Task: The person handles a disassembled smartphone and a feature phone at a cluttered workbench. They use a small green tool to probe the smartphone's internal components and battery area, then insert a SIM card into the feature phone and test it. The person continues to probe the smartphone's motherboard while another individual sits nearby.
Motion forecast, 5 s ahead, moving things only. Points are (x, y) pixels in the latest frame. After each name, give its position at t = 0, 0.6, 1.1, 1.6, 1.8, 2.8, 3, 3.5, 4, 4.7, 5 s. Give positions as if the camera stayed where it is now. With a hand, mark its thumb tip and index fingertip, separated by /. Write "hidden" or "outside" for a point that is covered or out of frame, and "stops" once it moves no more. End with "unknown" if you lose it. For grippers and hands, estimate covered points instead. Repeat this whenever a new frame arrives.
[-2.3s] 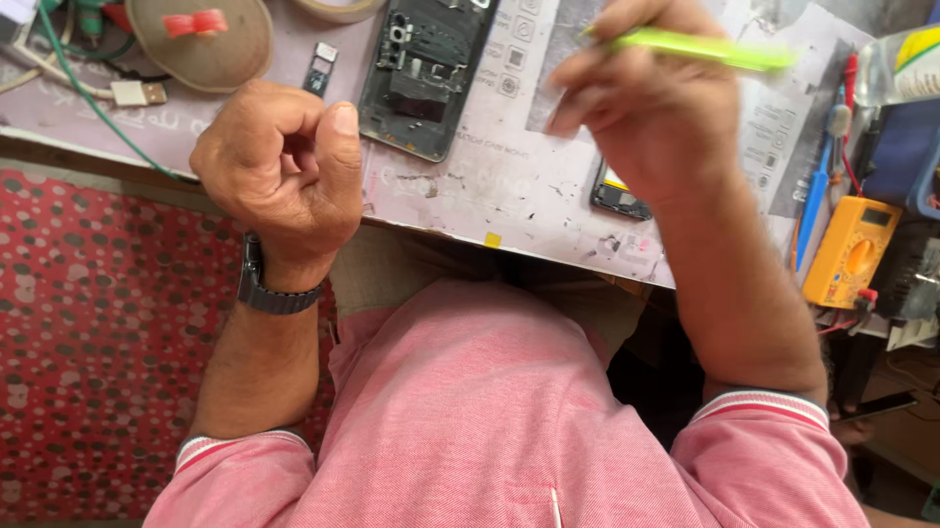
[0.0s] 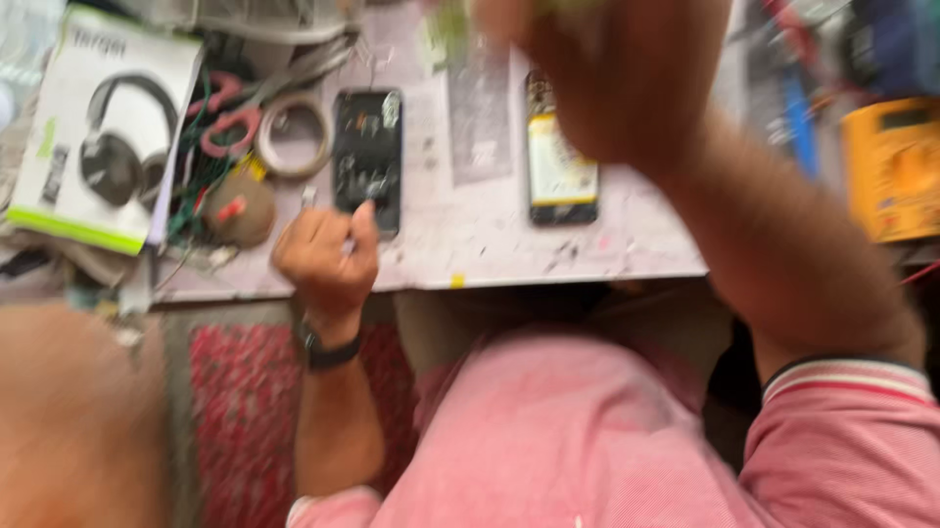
small green screwdriver: (507, 12) (549, 95) (547, 81) (574, 75) (566, 74) (582, 57) stops
left hand: (368, 212)/(349, 247) (353, 203)/(342, 237) (349, 203)/(338, 235) (351, 202)/(341, 235) (348, 205)/(337, 238) (343, 207)/(331, 241) stops
right hand: (527, 59)/(551, 51) (530, 100)/(559, 105) (529, 94)/(562, 100) (548, 83)/(581, 101) (545, 85)/(578, 99) (560, 76)/(586, 90) stops

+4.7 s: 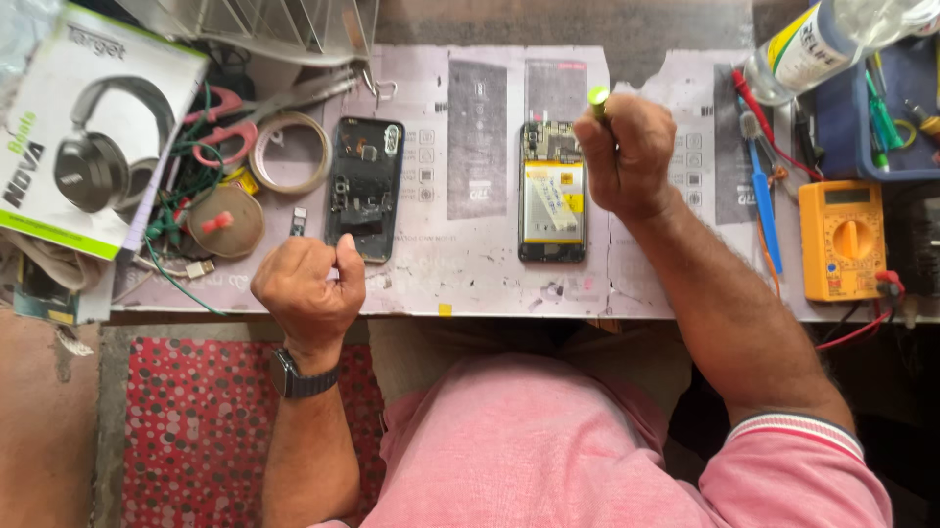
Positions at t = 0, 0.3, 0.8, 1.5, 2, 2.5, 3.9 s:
small green screwdriver: (601, 106) (598, 106) (599, 105) (598, 106) (598, 105) (597, 106) (552, 116)
left hand: (347, 240)/(331, 275) (344, 239)/(331, 270) (344, 240)/(331, 271) (343, 239)/(330, 270) (345, 239)/(330, 271) (345, 240)/(332, 271) (540, 302)/(536, 230)
right hand: (579, 126)/(602, 140) (578, 122)/(601, 139) (576, 121)/(599, 134) (576, 122)/(599, 136) (578, 124)/(598, 138) (577, 125)/(597, 138) (536, 123)/(554, 125)

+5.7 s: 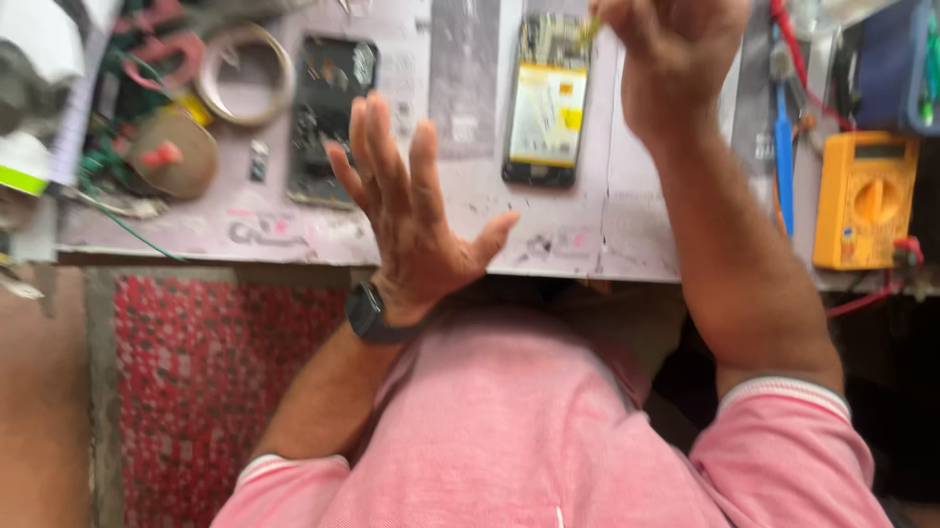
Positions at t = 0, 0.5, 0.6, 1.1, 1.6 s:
small green screwdriver: (593, 25) (635, 11) (645, 7) (641, 63) outside
left hand: (516, 214)/(420, 127) (513, 209)/(475, 168) (520, 212)/(482, 174) (524, 207)/(491, 211) (516, 205)/(478, 240)

